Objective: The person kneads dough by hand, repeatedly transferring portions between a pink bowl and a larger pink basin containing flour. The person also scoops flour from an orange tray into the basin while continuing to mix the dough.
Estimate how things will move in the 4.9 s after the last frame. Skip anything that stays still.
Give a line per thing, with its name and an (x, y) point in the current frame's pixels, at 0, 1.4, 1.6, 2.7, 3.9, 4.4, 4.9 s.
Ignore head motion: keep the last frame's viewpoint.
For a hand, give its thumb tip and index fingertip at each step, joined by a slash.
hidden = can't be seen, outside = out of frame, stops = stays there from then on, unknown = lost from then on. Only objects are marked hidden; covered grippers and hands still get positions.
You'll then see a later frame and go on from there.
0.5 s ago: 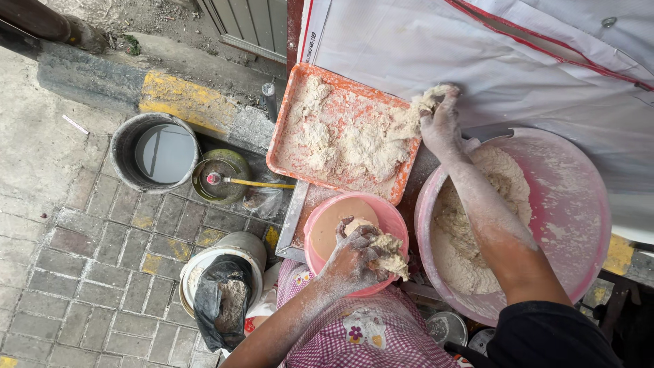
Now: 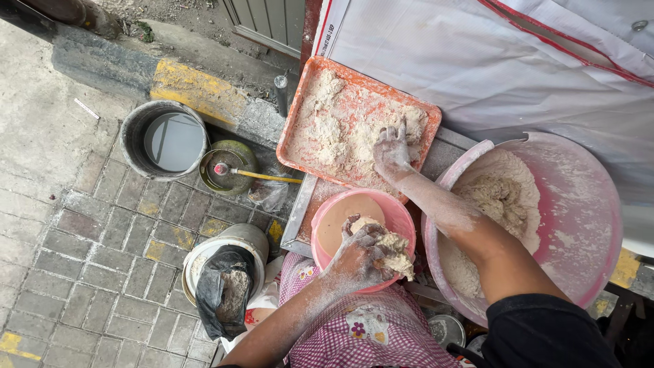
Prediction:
flour-coated dough lump: (391, 249) (389, 249) (390, 250) (392, 247) (370, 233) (363, 224) (360, 225)
flour-coated dough lump: (401, 125) (419, 126) (415, 116) (416, 93) (443, 225) (363, 234) (360, 248)
left hand: (392, 272)/(399, 247) (390, 274)/(399, 249) (393, 278)/(400, 251) (392, 274)/(399, 246) (371, 254)/(364, 230) (364, 240)/(355, 220) (364, 244)/(353, 222)
right hand: (380, 164)/(388, 148) (434, 134)/(442, 112) (428, 127)/(425, 114) (438, 104)/(436, 78) (467, 236)/(453, 197) (371, 235)/(372, 214) (376, 246)/(366, 223)

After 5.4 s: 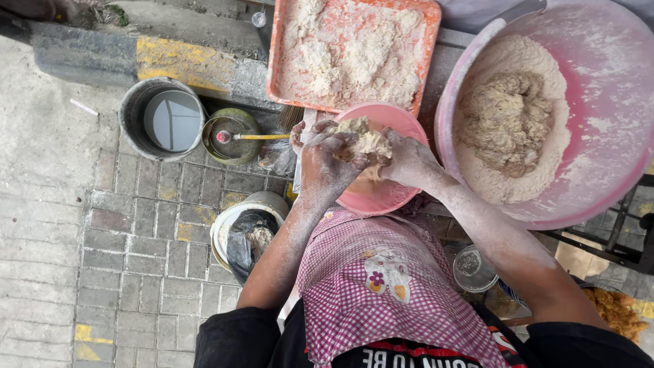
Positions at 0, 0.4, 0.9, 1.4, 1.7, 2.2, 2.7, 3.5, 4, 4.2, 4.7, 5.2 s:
flour-coated dough lump: (364, 142) (361, 151) (352, 157) (346, 154) (346, 157) (349, 150) (505, 125) (390, 59) (339, 61) (328, 81) (322, 90) (323, 86)
flour-coated dough lump: (374, 171) (405, 186) (398, 189) (398, 190) (397, 189) (391, 191) (392, 193) (391, 188) (373, 185) (371, 179) (366, 188) (367, 193)
left hand: (368, 162)/(353, 142) (362, 168)/(350, 150) (357, 171)/(342, 154) (349, 166)/(333, 153) (346, 166)/(330, 151) (351, 160)/(334, 146) (505, 147)/(508, 114) (424, 51)/(416, 28) (355, 50)/(351, 46) (328, 73)/(321, 63) (325, 91)/(324, 82) (321, 66)/(314, 59)
right hand: (386, 177)/(388, 134) (406, 201)/(417, 176) (409, 204)/(411, 173) (406, 201)/(409, 172) (404, 200)/(404, 167) (402, 201)/(393, 164) (400, 205)/(392, 169) (401, 197)/(397, 173) (384, 202)/(382, 177) (382, 198)/(382, 174) (372, 201)/(372, 169) (380, 204)/(375, 181)

